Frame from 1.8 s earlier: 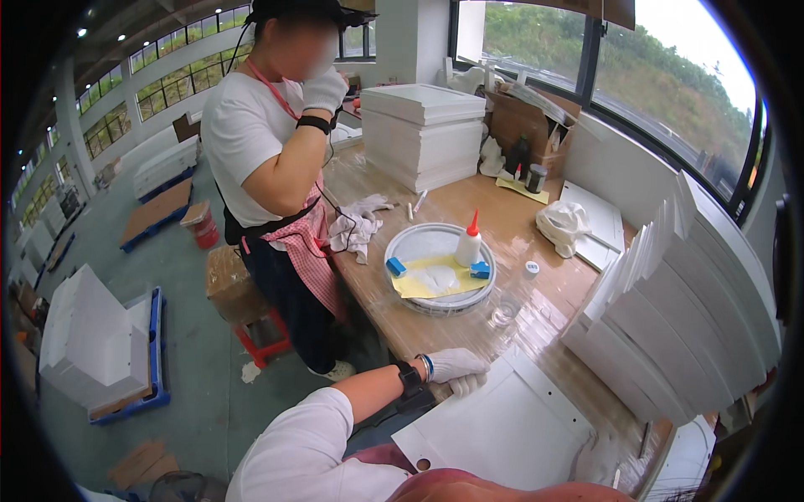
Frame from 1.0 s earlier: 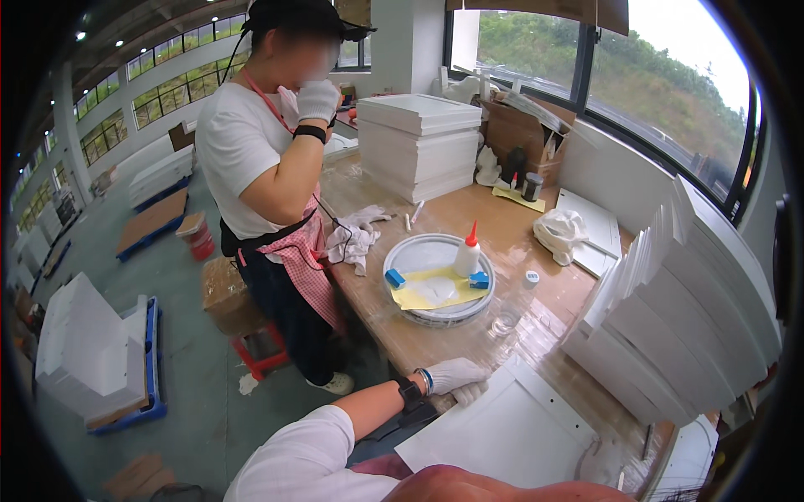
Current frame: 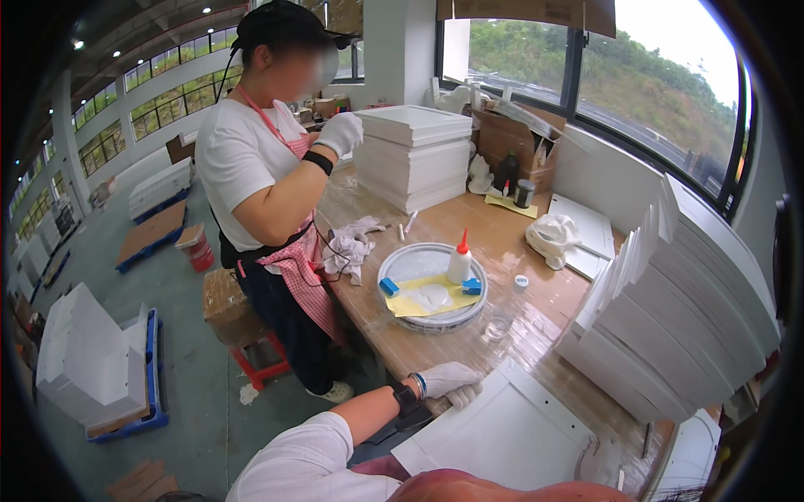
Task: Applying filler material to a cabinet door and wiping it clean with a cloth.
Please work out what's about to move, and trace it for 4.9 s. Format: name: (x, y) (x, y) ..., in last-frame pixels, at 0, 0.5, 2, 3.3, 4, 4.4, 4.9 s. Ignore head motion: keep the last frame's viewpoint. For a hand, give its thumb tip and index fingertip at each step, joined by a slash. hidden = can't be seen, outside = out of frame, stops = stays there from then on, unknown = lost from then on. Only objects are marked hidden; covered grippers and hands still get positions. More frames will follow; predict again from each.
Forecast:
left hand: (481, 376)/(476, 392) (482, 377)/(476, 389) (480, 372)/(477, 389) (503, 364)/(502, 376) (498, 366)/(499, 378) (498, 366)/(489, 373) (497, 366)/(488, 374)
right hand: (594, 445)/(600, 441) (596, 446)/(600, 438) (587, 443)/(592, 440) (613, 426)/(620, 427) (611, 427)/(617, 424) stops

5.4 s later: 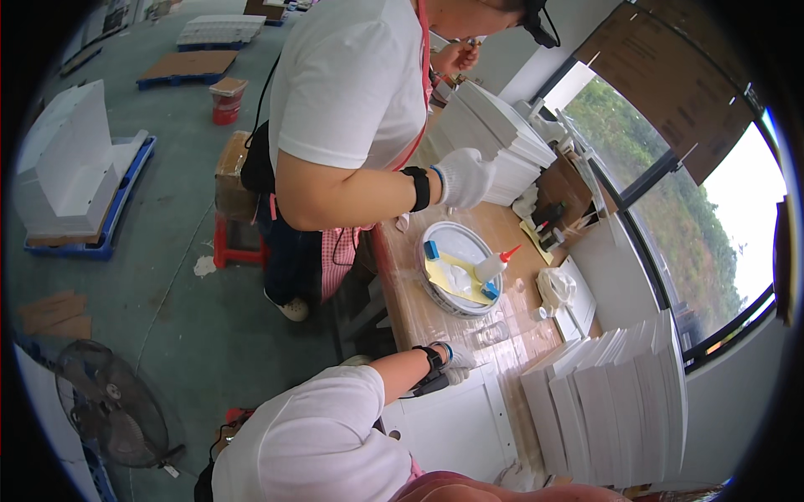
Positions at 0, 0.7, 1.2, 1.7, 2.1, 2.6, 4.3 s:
white wiping cloth: (519, 477) (517, 478) (517, 478) (509, 474) (504, 469) (500, 427) (495, 392)
left hand: (475, 364)/(466, 367) (475, 363)/(466, 372) (474, 365)/(465, 373) (468, 368)/(459, 368) (459, 377)/(448, 373) stops
right hand: (518, 462)/(522, 462) (517, 463)/(523, 461) (518, 462)/(524, 459) (514, 460)/(517, 462) (508, 454)/(508, 456) (498, 412)/(496, 412) (483, 376)/(483, 373)

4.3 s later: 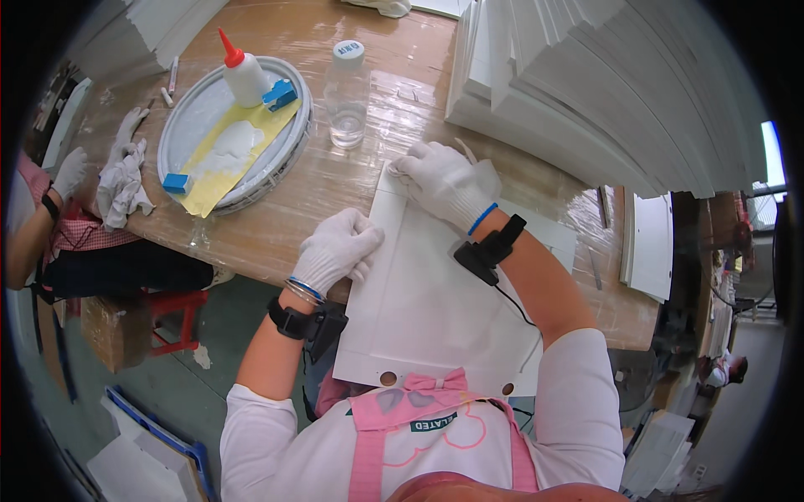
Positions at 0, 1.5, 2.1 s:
white wiping cloth: (442, 176) (578, 255) (578, 255)
left hand: (378, 231)/(367, 238) (365, 220)/(354, 230) (365, 223)/(355, 232)
right hand: (405, 177)/(402, 170) (571, 236)/(571, 232) (571, 237)/(570, 234)

